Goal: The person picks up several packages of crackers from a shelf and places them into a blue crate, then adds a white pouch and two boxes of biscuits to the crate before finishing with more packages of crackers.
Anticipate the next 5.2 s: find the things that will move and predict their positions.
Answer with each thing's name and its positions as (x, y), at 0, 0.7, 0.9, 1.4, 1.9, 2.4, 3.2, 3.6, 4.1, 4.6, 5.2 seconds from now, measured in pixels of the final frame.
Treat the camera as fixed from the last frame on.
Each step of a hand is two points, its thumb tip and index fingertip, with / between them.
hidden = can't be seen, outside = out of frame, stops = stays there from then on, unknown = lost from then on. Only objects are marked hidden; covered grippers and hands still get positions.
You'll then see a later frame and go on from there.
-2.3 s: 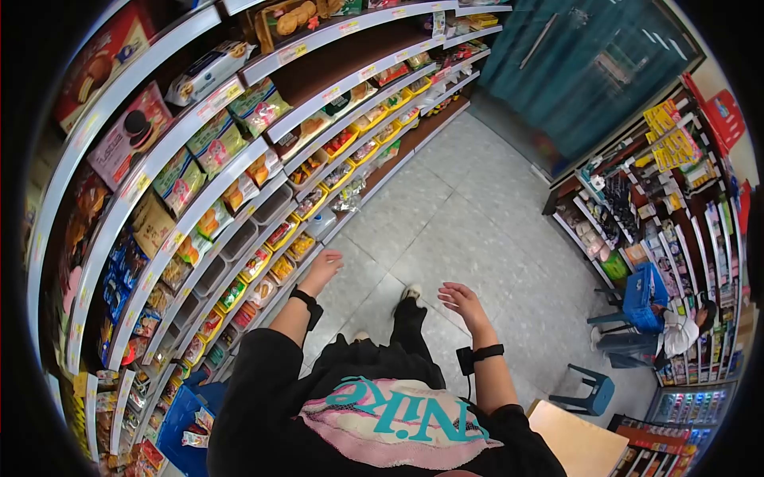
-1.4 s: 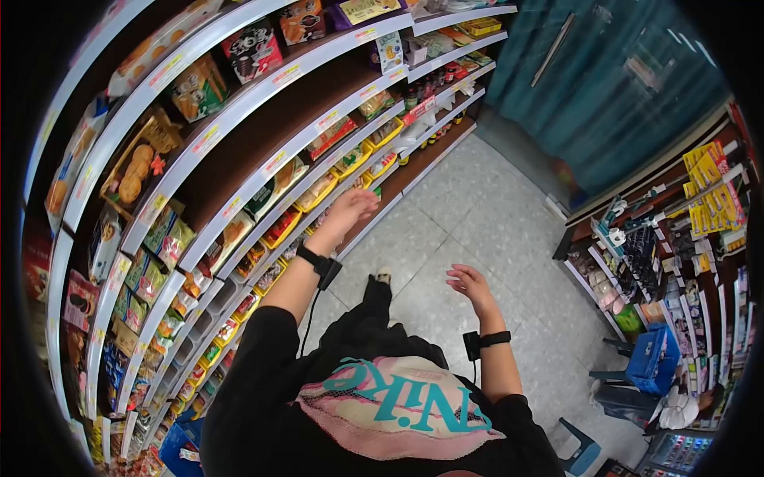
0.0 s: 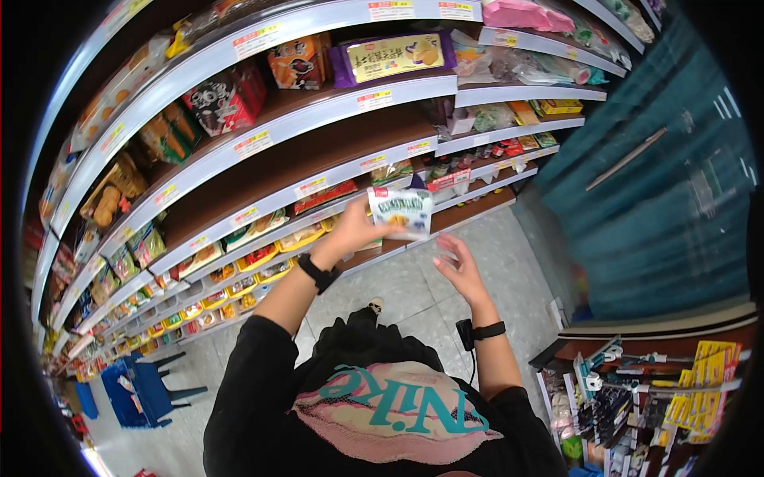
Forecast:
white blueberry cookie pouch: (401, 212) (356, 290) (321, 291) (272, 310) (300, 368) (278, 336) (273, 296) (299, 292) (296, 285) (295, 286) (301, 324)
cream and brown biscuit pack: (199, 259) (199, 259) (199, 259) (199, 259) (208, 253) (207, 255) (235, 247) (252, 233) (254, 232) (253, 242) (264, 291)
cream and green biscuit pack: (253, 229) (253, 229) (253, 229) (253, 229) (253, 229) (253, 229) hidden hidden hidden (261, 257) (293, 289)
left hand: (401, 231)/(394, 202) (348, 310)/(349, 281) (311, 311)/(317, 288) (255, 302)/(260, 281) (213, 261)/(199, 242) (211, 264)/(200, 244) (243, 257)/(236, 231) (255, 244)/(247, 228) (245, 246)/(238, 226) (240, 253)/(232, 234) (255, 304)/(252, 280)
right hand: (435, 262)/(444, 236) (364, 310)/(365, 292) (327, 312)/(331, 297) (275, 329)/(283, 317) (299, 384)/(310, 372) (279, 354)/(290, 341) (276, 313)/(285, 303) (302, 309)/(310, 300) (300, 302)/(309, 294) (297, 304)/(307, 296) (297, 338)/(311, 334)

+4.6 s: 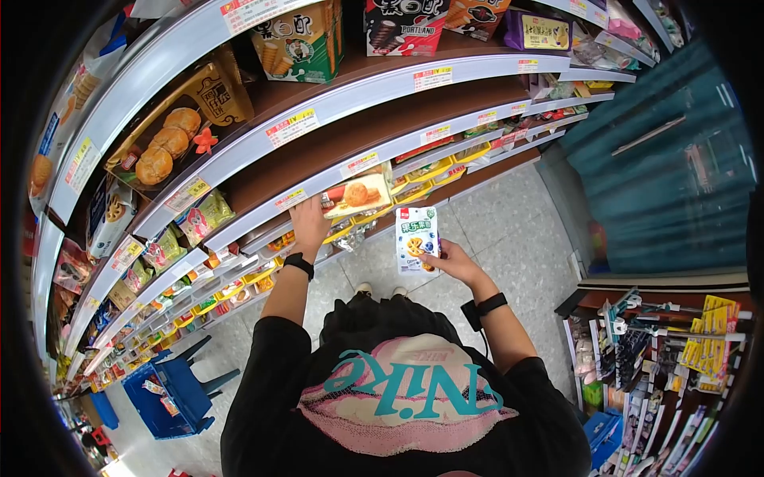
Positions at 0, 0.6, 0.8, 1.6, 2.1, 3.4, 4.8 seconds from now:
white blueberry cookie pouch: (418, 240) (417, 281) (409, 301) (334, 402) (262, 410) (219, 459) (192, 447)
cream and brown biscuit pack: (352, 196) (373, 250) (366, 277) (309, 393) (239, 396) (159, 407) (175, 397)
cream and green biscuit pack: (358, 212) (408, 244) (404, 267) (340, 390) (250, 403) (167, 409) (179, 402)
left hand: (328, 210)/(320, 187) (355, 267)/(352, 240) (350, 295)/(343, 265) (297, 405)/(288, 383) (233, 408)/(226, 387) (171, 424)/(170, 415) (185, 419)/(185, 407)
right hand: (422, 259)/(423, 250) (413, 297)/(420, 291) (405, 319)/(413, 310) (333, 407)/(339, 395) (258, 414)/(268, 406) (218, 469)/(226, 463) (190, 455)/(198, 453)

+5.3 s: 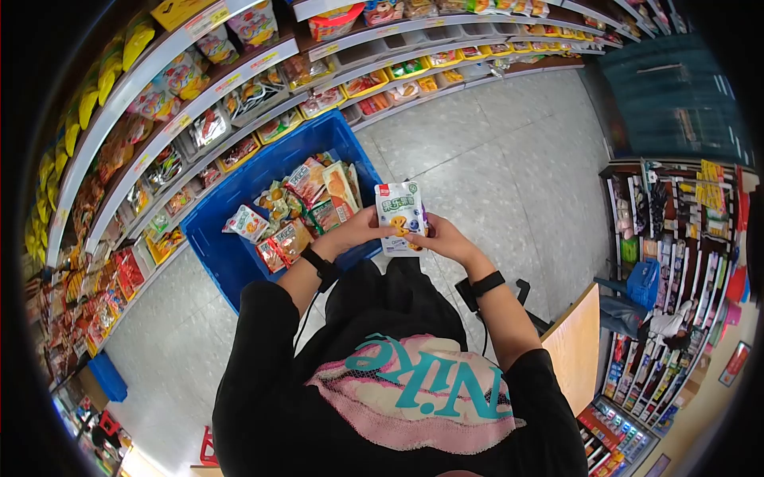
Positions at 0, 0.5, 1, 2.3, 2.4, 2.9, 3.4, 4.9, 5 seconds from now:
white blueberry cookie pouch: (401, 218) (298, 216) (299, 226) hidden hidden hidden hidden hidden hidden
left hand: (396, 228)/(400, 213) (299, 221)/(290, 218) (296, 233)/(298, 234) (448, 116)/(431, 103) (454, 107)/(436, 95) (564, 56)/(561, 46) (593, 43)/(590, 38) (581, 17)/(574, 12) (582, 15)/(575, 11)
right hand: (408, 239)/(412, 225) (421, 232)/(423, 224) (441, 226)/(442, 221) (575, 162)/(569, 162) (583, 152)/(577, 154) (605, 120)/(600, 121) (614, 99)/(609, 100) (604, 31)/(604, 27) (601, 28)/(602, 26)

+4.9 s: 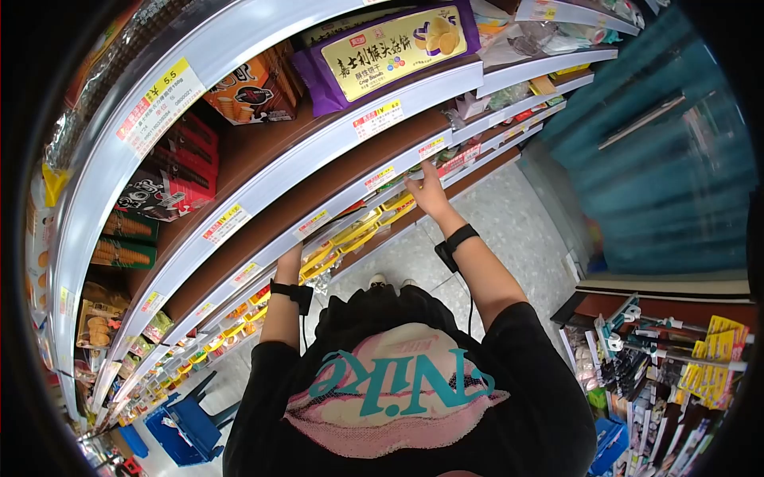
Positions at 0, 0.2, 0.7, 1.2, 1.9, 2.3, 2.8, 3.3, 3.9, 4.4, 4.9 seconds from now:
red rice cracker bags: (340, 217) (341, 215) (341, 215) (336, 226) (329, 244) (335, 265) (349, 310) (321, 343) (303, 416) (267, 455) outside
orange and green rice cracker bag: (400, 182) (395, 181) (395, 182) (386, 194) (380, 206) (408, 240) (424, 292) (403, 344) (362, 429) (348, 473) outside
right hand: (406, 179)/(416, 159) (401, 173)/(413, 156) (394, 178)/(407, 163) (390, 184)/(394, 179) (388, 220)/(387, 209) (417, 269)/(414, 254) (428, 321)/(426, 305) (403, 369)/(407, 353) (363, 447)/(368, 434) outside/(352, 475) outside

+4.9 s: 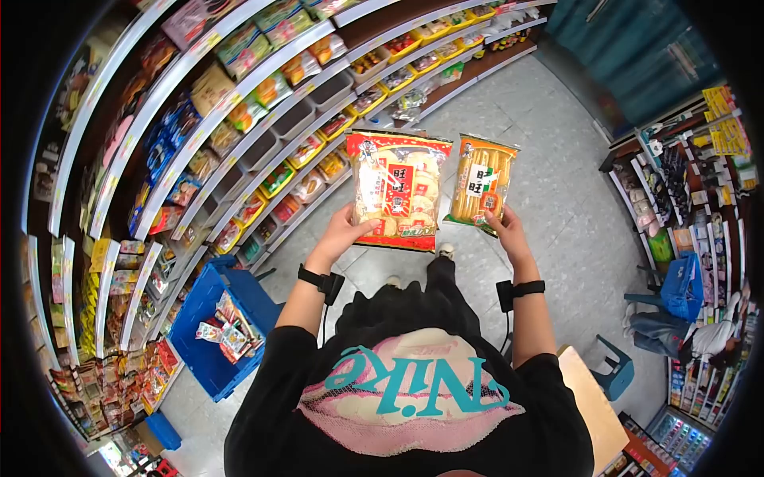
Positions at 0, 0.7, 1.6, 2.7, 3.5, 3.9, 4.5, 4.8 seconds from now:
red rice cracker bags: (398, 190) (312, 294) (238, 372) (201, 361) (211, 344) (211, 342) (211, 343) (218, 338)
orange and green rice cracker bag: (482, 182) (396, 275) (306, 351) (264, 347) (229, 345) (231, 348) (237, 342) (241, 334)
left hand: (378, 221)/(375, 204) (305, 317)/(307, 300) (240, 386)/(240, 372) (202, 368)/(210, 365) (217, 354)/(223, 349) (214, 351)/(224, 349) (214, 352)/(221, 350) (221, 353)/(227, 349)
right hand: (488, 212)/(486, 202) (397, 319)/(399, 304) (305, 391)/(308, 373) (260, 373)/(268, 363) (222, 367)/(229, 357) (224, 367)/(231, 359) (229, 358)/(238, 349) (232, 350)/(238, 338)

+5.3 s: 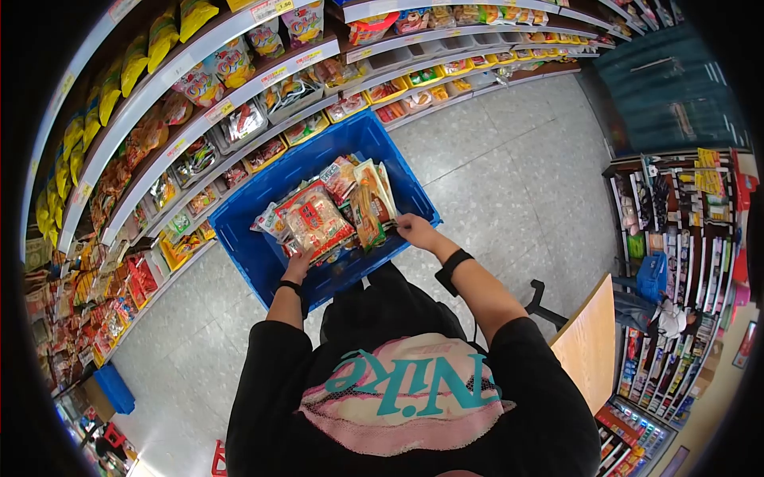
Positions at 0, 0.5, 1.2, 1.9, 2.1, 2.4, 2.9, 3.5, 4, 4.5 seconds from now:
red rice cracker bags: (314, 221) (304, 221) (266, 235) (275, 249) (276, 252) (271, 267) stops
orange and green rice cracker bag: (369, 215) (369, 215) (369, 215) (369, 215) (369, 215) (369, 215) (361, 209) (256, 245) (262, 242) (269, 236)
left hand: (313, 247)/(308, 251) (314, 244)/(311, 247) (280, 258)/(275, 261) (284, 271)/(274, 279) (282, 272)/(264, 275) (319, 248)/(315, 242) (386, 224)/(371, 216) (296, 263)/(270, 249) (294, 256)/(271, 235) (288, 257)/(272, 240)
right hand: (398, 231)/(398, 221) (420, 241)/(418, 238) (407, 238)/(403, 233) (405, 239)/(401, 235) (403, 238)/(399, 234) (403, 236)/(399, 231) (431, 252)/(428, 245) (412, 249)/(410, 242) stops

